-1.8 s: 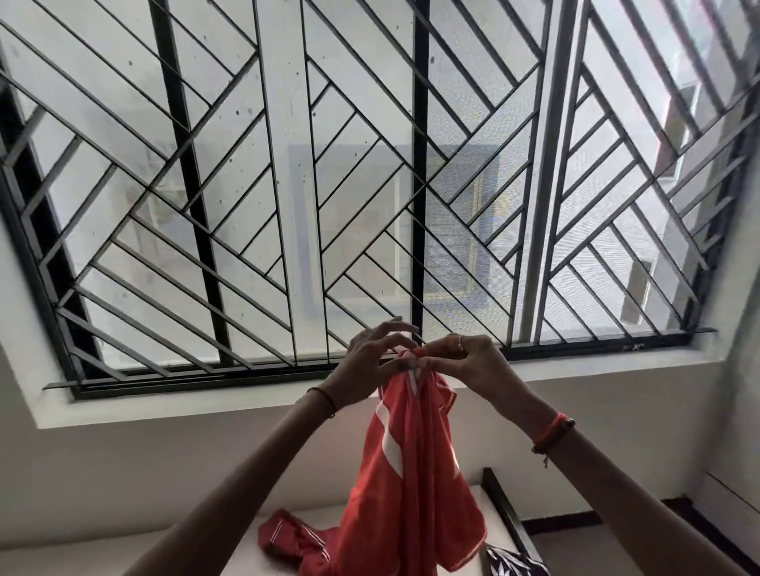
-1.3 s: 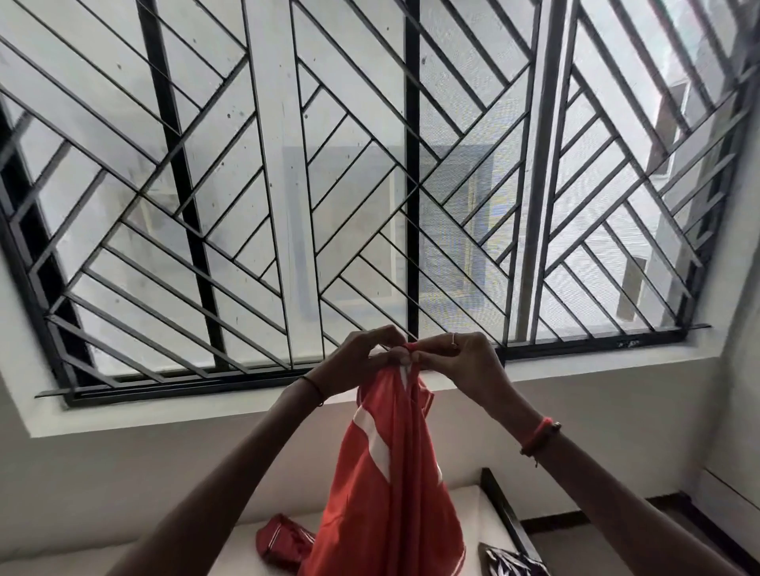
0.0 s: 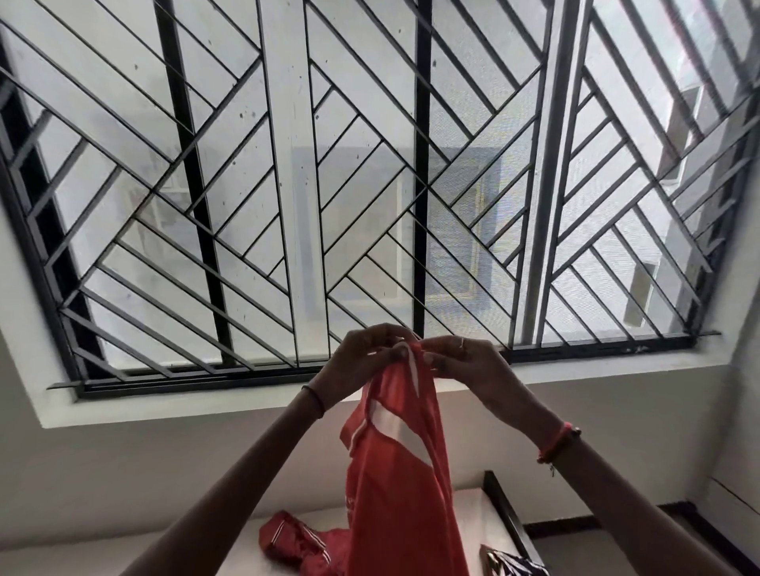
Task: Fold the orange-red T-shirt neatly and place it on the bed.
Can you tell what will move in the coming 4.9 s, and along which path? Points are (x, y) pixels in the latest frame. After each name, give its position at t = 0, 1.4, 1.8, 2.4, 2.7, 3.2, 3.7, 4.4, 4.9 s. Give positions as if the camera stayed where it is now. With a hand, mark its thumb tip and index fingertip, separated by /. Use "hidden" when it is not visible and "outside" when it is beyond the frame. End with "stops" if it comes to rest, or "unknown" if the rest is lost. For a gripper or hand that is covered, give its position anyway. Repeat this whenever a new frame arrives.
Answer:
bright orange-red Coca-Cola T-shirt: (401, 493) (412, 505) (401, 501) (354, 476) (341, 493) (393, 506) (421, 499) (356, 481) (374, 477)
left hand: (402, 352)/(411, 338) (397, 367)/(415, 391) (384, 397)/(386, 419) (379, 289)/(362, 327) (428, 321)/(405, 345) (386, 355)/(380, 378) (396, 382)/(390, 387) (397, 358)/(398, 353) (334, 333)/(348, 328)
right hand: (424, 361)/(416, 347) (430, 371)/(416, 371) (443, 364)/(425, 361) (409, 416)/(403, 377) (375, 370)/(377, 384) (398, 355)/(395, 385) (415, 362)/(401, 361) (424, 368)/(404, 357) (437, 417)/(441, 412)

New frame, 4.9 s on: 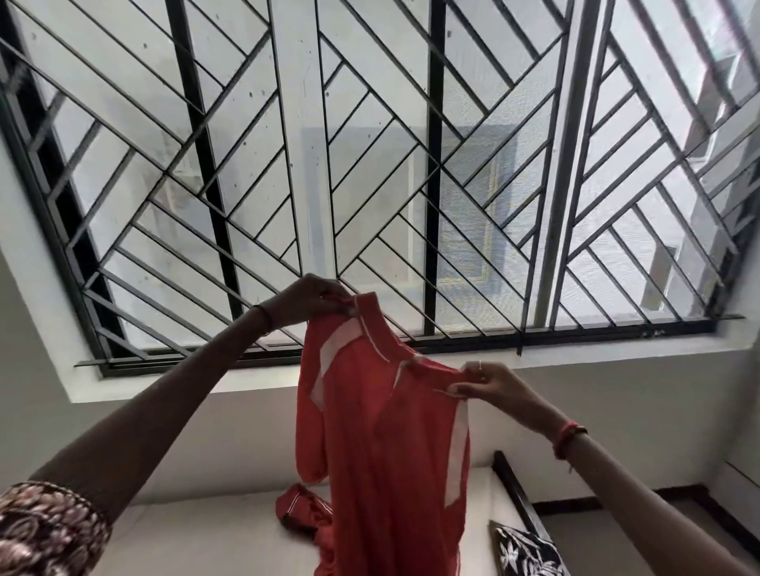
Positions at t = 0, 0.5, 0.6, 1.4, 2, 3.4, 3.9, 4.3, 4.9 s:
bright orange-red Coca-Cola T-shirt: (386, 451) (421, 440) (424, 429) (411, 477) (421, 466) (416, 368) (402, 357) (391, 387) (374, 353)
left hand: (346, 312)/(360, 306) (348, 320)/(352, 317) (348, 320)/(354, 320) (416, 359)/(412, 369) (427, 350)/(425, 344) (405, 220)/(396, 219) (389, 202)/(387, 198) (399, 213)/(395, 210) (351, 173)/(350, 176)
right hand: (448, 396)/(452, 391) (485, 335)/(472, 322) (494, 331)/(481, 322) (417, 354)/(428, 368) (415, 332)/(424, 339) (497, 384)/(491, 371) (472, 417)/(453, 403) (421, 443)/(413, 428) (384, 400)/(386, 400)

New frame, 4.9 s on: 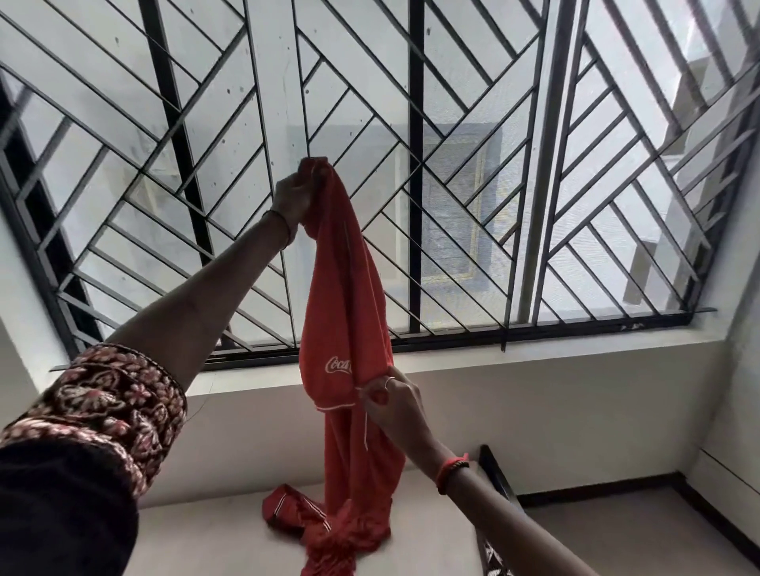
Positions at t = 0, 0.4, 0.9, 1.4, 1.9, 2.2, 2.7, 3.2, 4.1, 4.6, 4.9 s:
bright orange-red Coca-Cola T-shirt: (350, 350) (346, 300) (314, 355) (310, 386) (307, 396) (304, 434) (336, 442) (390, 390) outside outside outside
left hand: (323, 170)/(323, 173) (334, 135)/(335, 140) (270, 195)/(254, 203) (232, 263)/(234, 261) (221, 281)/(241, 296) (254, 322)/(256, 323) (296, 333)/(286, 345) (341, 336)/(336, 338) outside outside outside
right hand: (360, 396)/(363, 397) (320, 384)/(352, 360) (409, 362)/(408, 353) (439, 323)/(429, 319) (447, 346)/(437, 342) (442, 379)/(437, 374) (461, 389)/(455, 393) (513, 374)/(504, 360) outside outside outside

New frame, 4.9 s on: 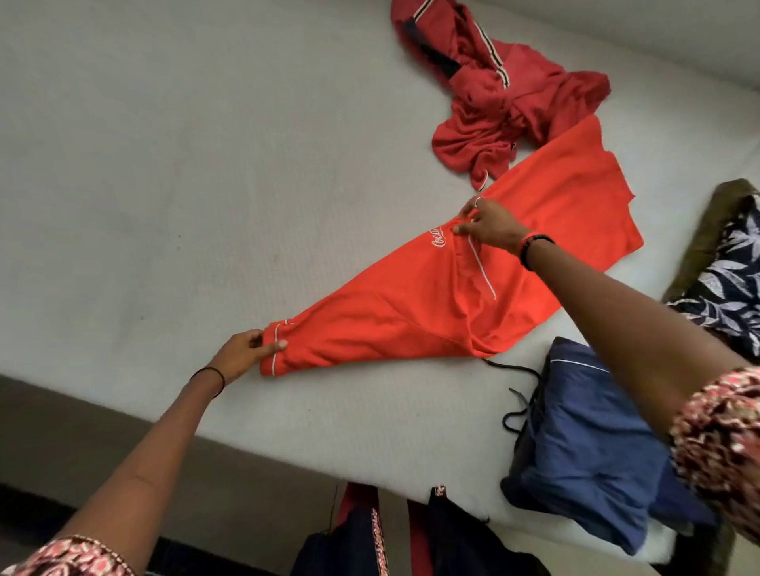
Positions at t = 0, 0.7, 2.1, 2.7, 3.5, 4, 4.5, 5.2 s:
bright orange-red Coca-Cola T-shirt: (475, 267) (475, 263) (460, 301) (479, 288) (485, 293) (480, 292) (456, 321) (460, 316)
left hand: (286, 344)/(278, 349) (287, 340)/(270, 357) (327, 261)/(342, 292) (373, 329)/(367, 355) (361, 359)/(347, 361) (363, 370)/(346, 378) (430, 362)/(433, 365) (407, 294)/(404, 305)
right hand: (455, 233)/(462, 222) (465, 291)/(487, 282) (298, 430)/(303, 393) (417, 339)/(415, 324) (410, 332)/(456, 295) (376, 379)/(382, 342) (366, 439)/(369, 374) (448, 344)/(426, 341)

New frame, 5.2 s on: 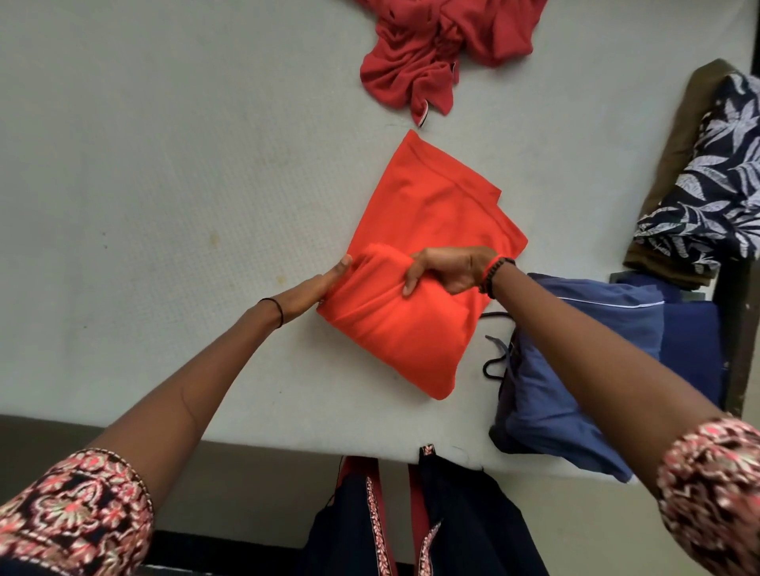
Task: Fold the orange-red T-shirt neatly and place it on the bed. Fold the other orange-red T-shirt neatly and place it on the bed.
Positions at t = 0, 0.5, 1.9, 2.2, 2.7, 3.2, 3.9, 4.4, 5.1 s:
bright orange-red Coca-Cola T-shirt: (418, 267) (418, 268) (407, 288) (427, 280) (431, 273) (476, 262) (592, 156) (585, 162) (585, 170)
darker red polo T-shirt with striped trim: (433, 30) (433, 30) (433, 30) (433, 30) (433, 30) (433, 30) (433, 30) (433, 30) outside
left hand: (351, 252)/(361, 266) (346, 281)/(317, 300) (330, 303)/(353, 307) (384, 290)/(384, 287) (426, 248)/(427, 247) (462, 211)/(472, 220) (578, 169)/(542, 153) (557, 194)/(532, 186) (441, 2)/outside
right hand: (406, 299)/(387, 300) (403, 279)/(406, 253) (428, 317)/(402, 290) (475, 262)/(451, 245) (447, 239)/(441, 238) (541, 230)/(486, 236) (638, 137)/(637, 143) (632, 168)/(659, 141) (532, 74)/(517, 33)

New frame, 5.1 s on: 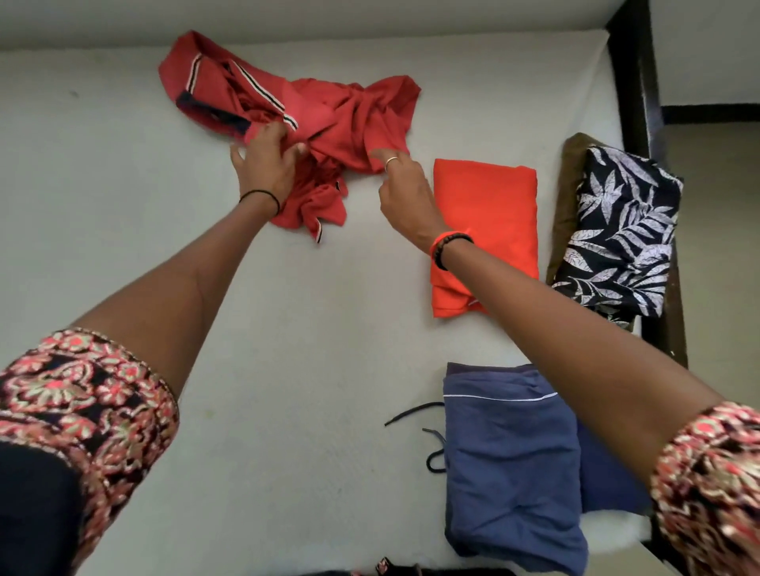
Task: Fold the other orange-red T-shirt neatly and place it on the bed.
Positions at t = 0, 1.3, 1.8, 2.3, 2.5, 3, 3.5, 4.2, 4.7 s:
darker red polo T-shirt with striped trim: (306, 125) (74, 77) hidden hidden hidden hidden hidden hidden hidden

